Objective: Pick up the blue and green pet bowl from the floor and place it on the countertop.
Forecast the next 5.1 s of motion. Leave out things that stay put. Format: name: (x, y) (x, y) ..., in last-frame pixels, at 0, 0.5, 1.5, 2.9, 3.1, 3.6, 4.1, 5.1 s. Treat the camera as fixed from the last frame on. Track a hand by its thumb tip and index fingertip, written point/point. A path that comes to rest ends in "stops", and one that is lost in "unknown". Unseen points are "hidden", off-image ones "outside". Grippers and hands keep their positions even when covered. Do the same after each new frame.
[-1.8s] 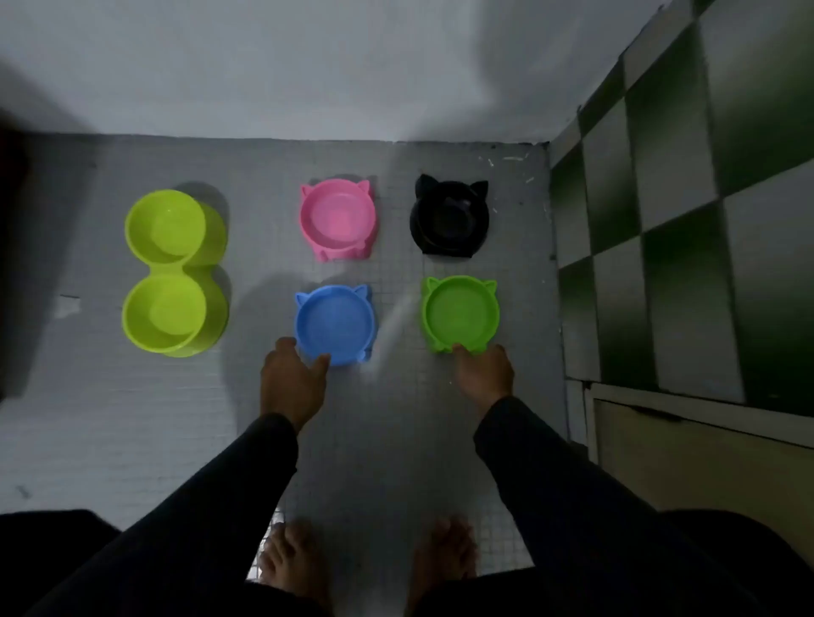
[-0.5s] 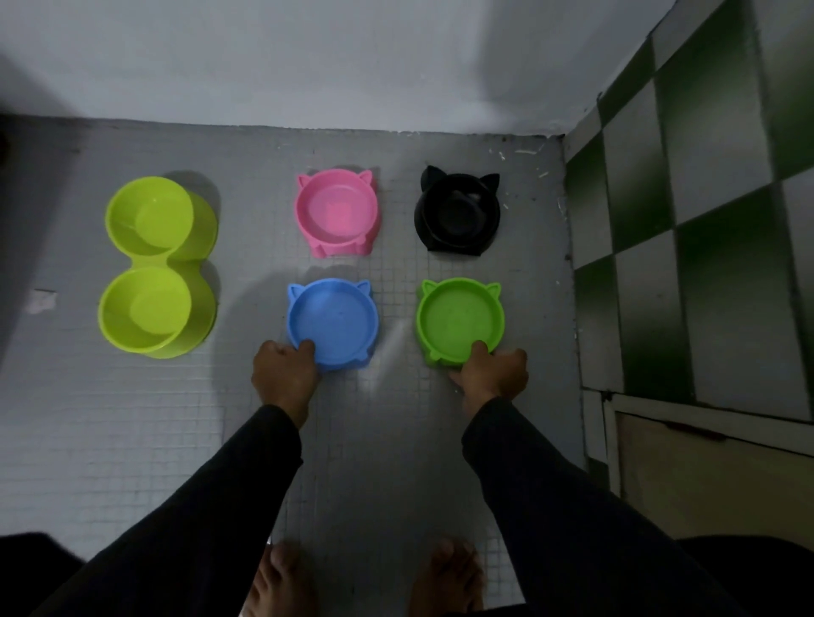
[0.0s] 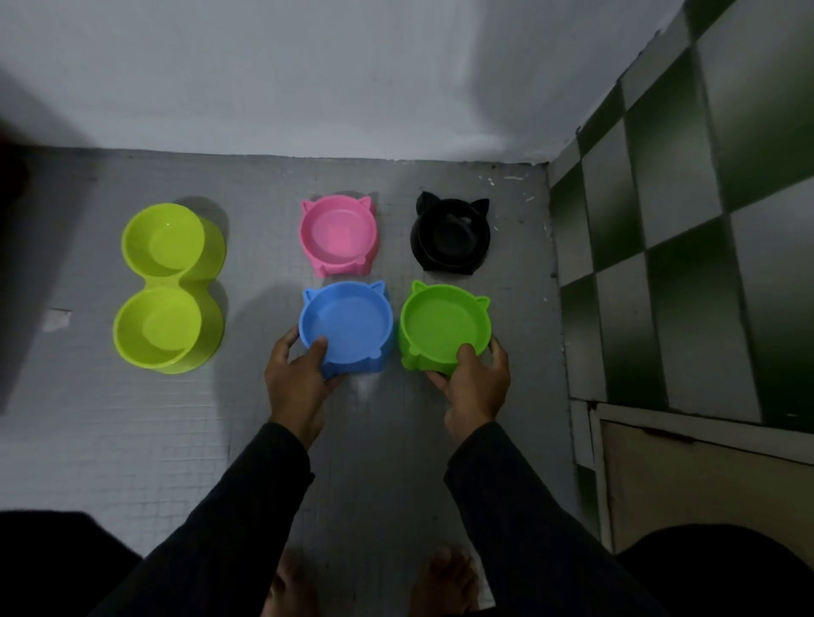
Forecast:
blue cat-shaped pet bowl: (347, 326) (334, 304) hidden hidden hidden hidden hidden hidden
green cat-shaped pet bowl: (445, 326) (476, 303) hidden hidden hidden hidden hidden hidden
left hand: (325, 337)/(305, 324) (298, 316)/(272, 299) unknown
right hand: (459, 350)/(480, 330) (496, 340)/(534, 310) unknown

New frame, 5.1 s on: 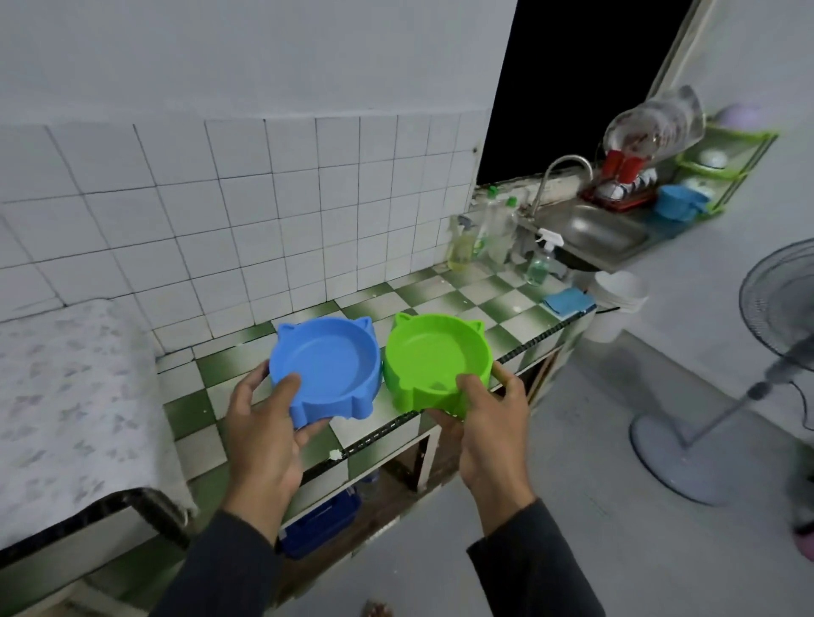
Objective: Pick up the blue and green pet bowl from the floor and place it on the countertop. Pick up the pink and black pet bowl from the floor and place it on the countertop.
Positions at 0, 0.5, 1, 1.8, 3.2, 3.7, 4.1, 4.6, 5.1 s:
blue cat-shaped pet bowl: (326, 366) (344, 302) (343, 291) (357, 301) (349, 326) stops
green cat-shaped pet bowl: (438, 363) (422, 290) (405, 274) (398, 286) (388, 310) stops
left hand: (299, 374)/(276, 357) (322, 319)/(303, 306) (322, 312)/(303, 305) (333, 330)/(321, 329) (332, 359)/(327, 351) (328, 368)/(321, 366) (338, 359)/(320, 359) (339, 325)/(320, 326) (326, 305)/(303, 307)
right hand: (460, 376)/(484, 360) (439, 314)/(455, 302) (418, 297)/(428, 284) (408, 309)/(411, 295) (402, 326)/(400, 323) (403, 332)/(403, 327) (400, 332)/(401, 318) (388, 307)/(381, 300) (361, 287)/(345, 280)

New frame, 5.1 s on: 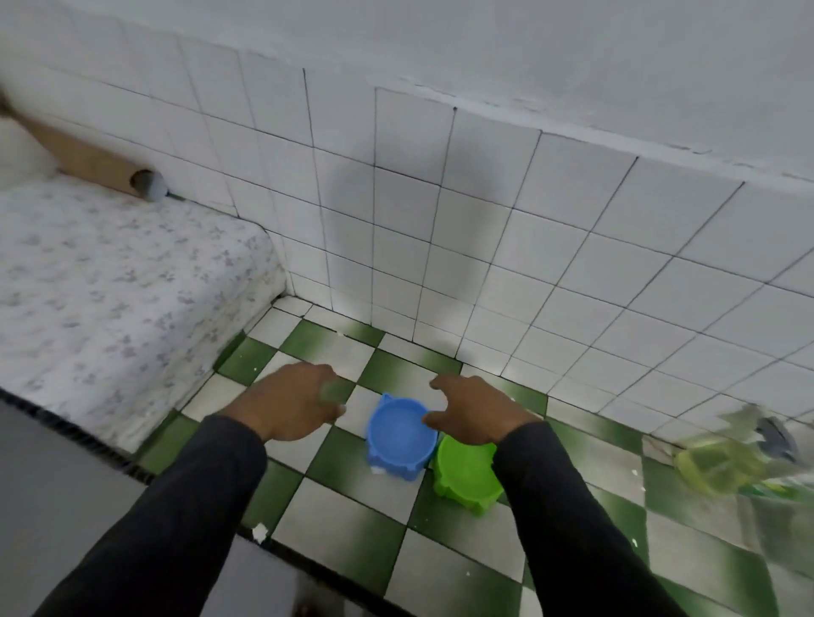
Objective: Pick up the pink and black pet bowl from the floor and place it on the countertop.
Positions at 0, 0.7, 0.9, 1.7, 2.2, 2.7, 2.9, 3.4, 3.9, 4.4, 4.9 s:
left hand: (346, 402)/(338, 377) outside outside outside outside outside outside outside outside outside outside
right hand: (424, 414)/(432, 382) (71, 391)/(96, 352) outside outside outside outside outside outside outside outside outside

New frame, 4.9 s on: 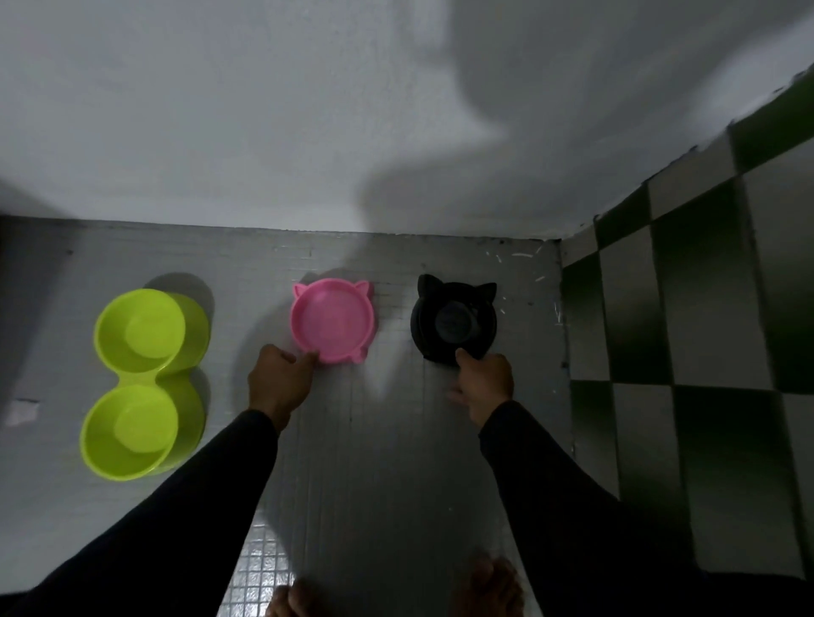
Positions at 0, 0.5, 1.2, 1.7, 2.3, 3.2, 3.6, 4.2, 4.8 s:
pink cat-shaped pet bowl: (332, 321) (332, 320) (332, 316) (334, 312) (265, 264) hidden hidden hidden hidden
black cat-shaped pet bowl: (454, 321) (453, 320) (449, 320) (444, 312) (569, 265) hidden hidden hidden hidden
left hand: (320, 347)/(301, 366) (321, 336)/(311, 361) (312, 336)/(296, 336) (317, 334)/(288, 308) (195, 333)/(131, 264) unknown
right hand: (452, 350)/(465, 363) (460, 346)/(464, 362) (465, 338)/(490, 338) (459, 333)/(496, 309) (643, 352)/(718, 256) unknown

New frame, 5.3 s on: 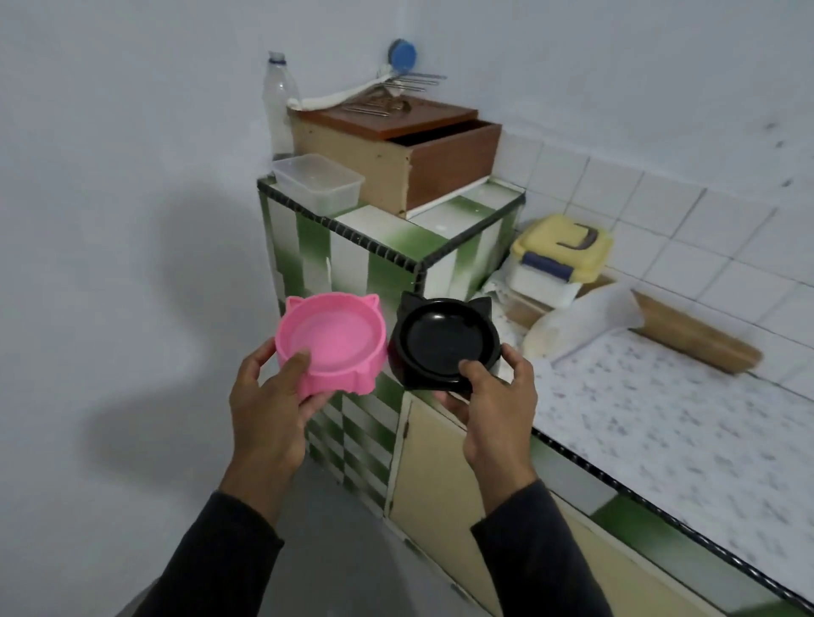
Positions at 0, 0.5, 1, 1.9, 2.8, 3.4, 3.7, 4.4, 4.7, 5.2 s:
pink cat-shaped pet bowl: (332, 341) (578, 413) outside outside outside outside outside outside outside outside
black cat-shaped pet bowl: (444, 342) (687, 436) outside outside outside outside outside outside outside outside
left hand: (309, 357)/(281, 335) (546, 420)/(511, 391) outside/(782, 507) outside outside outside outside outside outside outside
right hand: (460, 363)/(493, 341) (742, 486)/(783, 465) outside unknown

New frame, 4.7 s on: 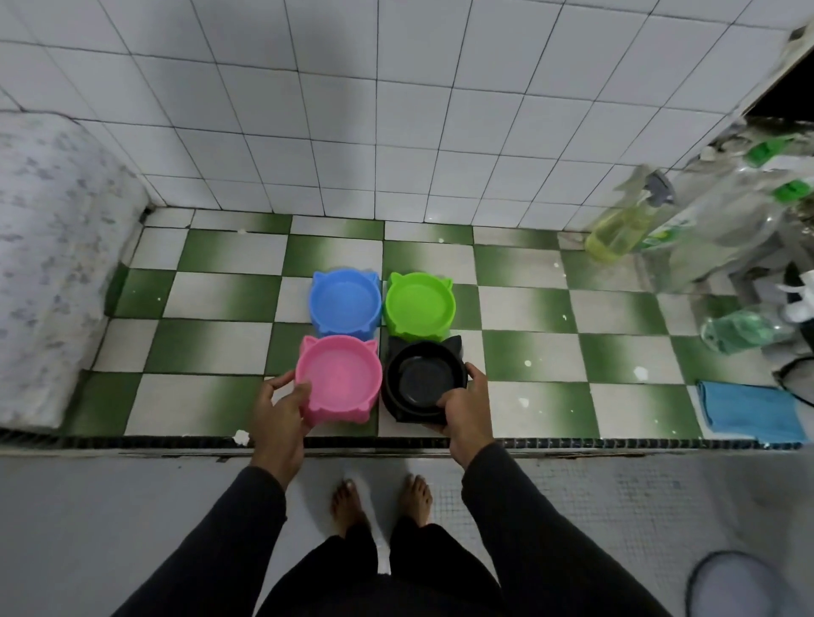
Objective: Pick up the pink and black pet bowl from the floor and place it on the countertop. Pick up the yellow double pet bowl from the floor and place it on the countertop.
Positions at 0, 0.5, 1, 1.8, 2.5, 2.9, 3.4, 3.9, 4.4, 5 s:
left hand: (309, 385)/(301, 375) (316, 390)/(308, 377) (307, 393)/(311, 380) (320, 390)/(305, 375) (289, 342)/(272, 312) (145, 376)/(114, 343) outside outside unknown
right hand: (441, 407)/(457, 364) (450, 382)/(466, 363) (455, 386)/(462, 382) (443, 392)/(460, 368) (391, 320)/(389, 298) (270, 311)/(273, 280) outside outside outside outside

